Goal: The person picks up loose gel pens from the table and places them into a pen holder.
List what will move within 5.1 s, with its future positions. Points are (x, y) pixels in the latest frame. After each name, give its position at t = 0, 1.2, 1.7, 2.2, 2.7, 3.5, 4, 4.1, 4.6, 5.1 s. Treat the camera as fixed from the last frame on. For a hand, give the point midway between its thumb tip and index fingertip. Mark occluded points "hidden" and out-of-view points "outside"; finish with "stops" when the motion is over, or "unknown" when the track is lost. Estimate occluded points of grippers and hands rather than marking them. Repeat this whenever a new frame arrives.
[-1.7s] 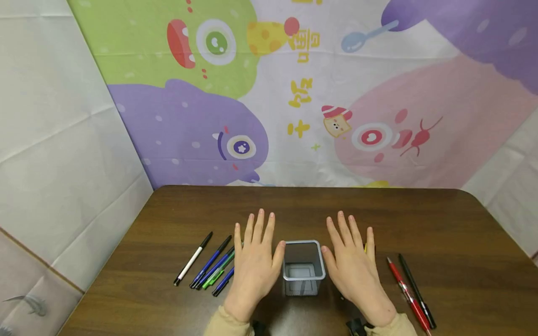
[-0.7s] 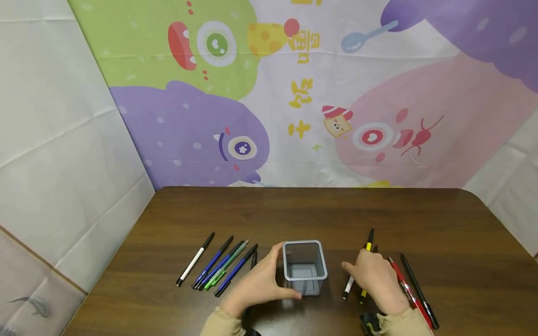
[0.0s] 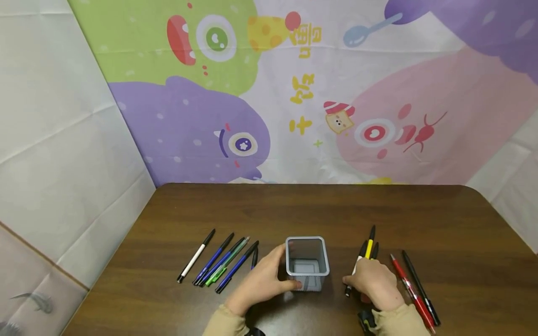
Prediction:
white pen with black tip: (357, 264) (361, 243) (360, 234) (350, 225) (333, 241) (320, 250) (316, 253) stops
right hand: (345, 276) (362, 235) (359, 219) (361, 208) (340, 217) (314, 227) (311, 231) stops

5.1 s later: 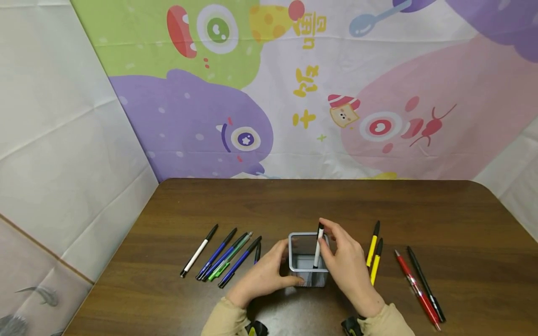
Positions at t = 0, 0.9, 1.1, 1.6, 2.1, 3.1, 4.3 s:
right hand: (315, 227) (316, 227) (316, 227) (326, 220) (359, 233) (364, 253) (366, 255)

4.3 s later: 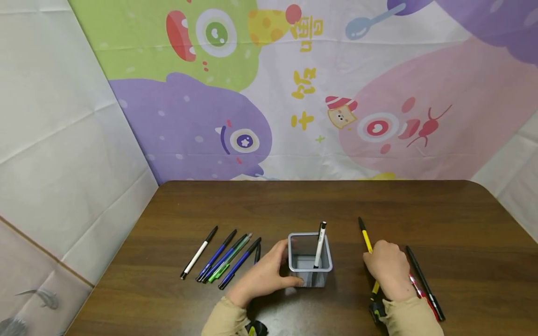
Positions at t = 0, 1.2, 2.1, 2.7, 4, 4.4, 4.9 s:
yellow pen with black tip: (367, 241) (368, 232) (363, 223) (361, 228) (354, 233) (346, 236) (334, 243)
right hand: (365, 254) (371, 230) (357, 218) (361, 212) (362, 213) (355, 215) (336, 222)

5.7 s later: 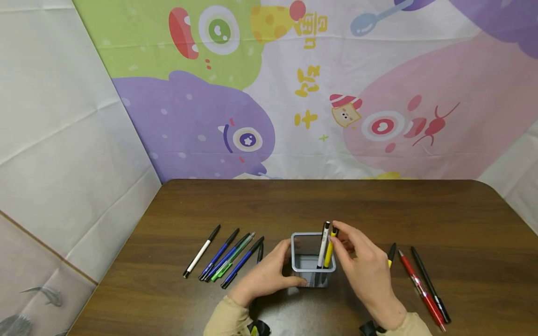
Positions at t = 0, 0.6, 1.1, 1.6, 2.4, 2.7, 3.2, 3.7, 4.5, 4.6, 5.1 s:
yellow pen with black tip: (391, 259) (391, 259) (391, 259) (391, 259) (391, 259) (391, 259) (391, 259) (391, 259) (377, 266) (377, 265) (386, 258)
right hand: (327, 229) (323, 231) (323, 229) (321, 227) (326, 228) (335, 233) (362, 239) (369, 266) (368, 281) stops

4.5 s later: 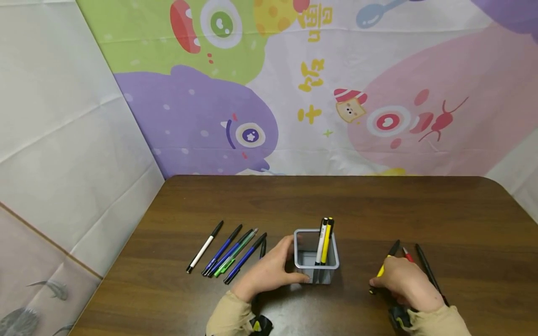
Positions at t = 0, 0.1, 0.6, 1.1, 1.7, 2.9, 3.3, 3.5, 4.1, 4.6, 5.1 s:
yellow pen with black tip: (382, 268) (383, 267) (388, 258) (388, 257) (385, 259) (384, 238) (391, 235) (392, 235) (392, 233) (379, 239) (375, 229)
right hand: (371, 278) (371, 279) (368, 279) (369, 278) (379, 274) (392, 237) (397, 230) (398, 227) (391, 217) (382, 210) (386, 209)

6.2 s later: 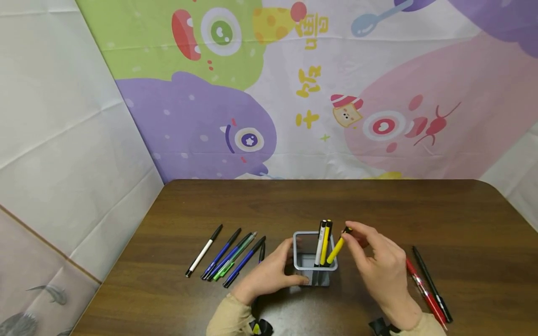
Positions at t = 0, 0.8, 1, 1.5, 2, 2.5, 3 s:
yellow pen with black tip: (337, 247) (318, 253) (317, 251) (317, 248) (315, 246) stops
right hand: (339, 227) (315, 237) (313, 235) (313, 227) (311, 224) stops

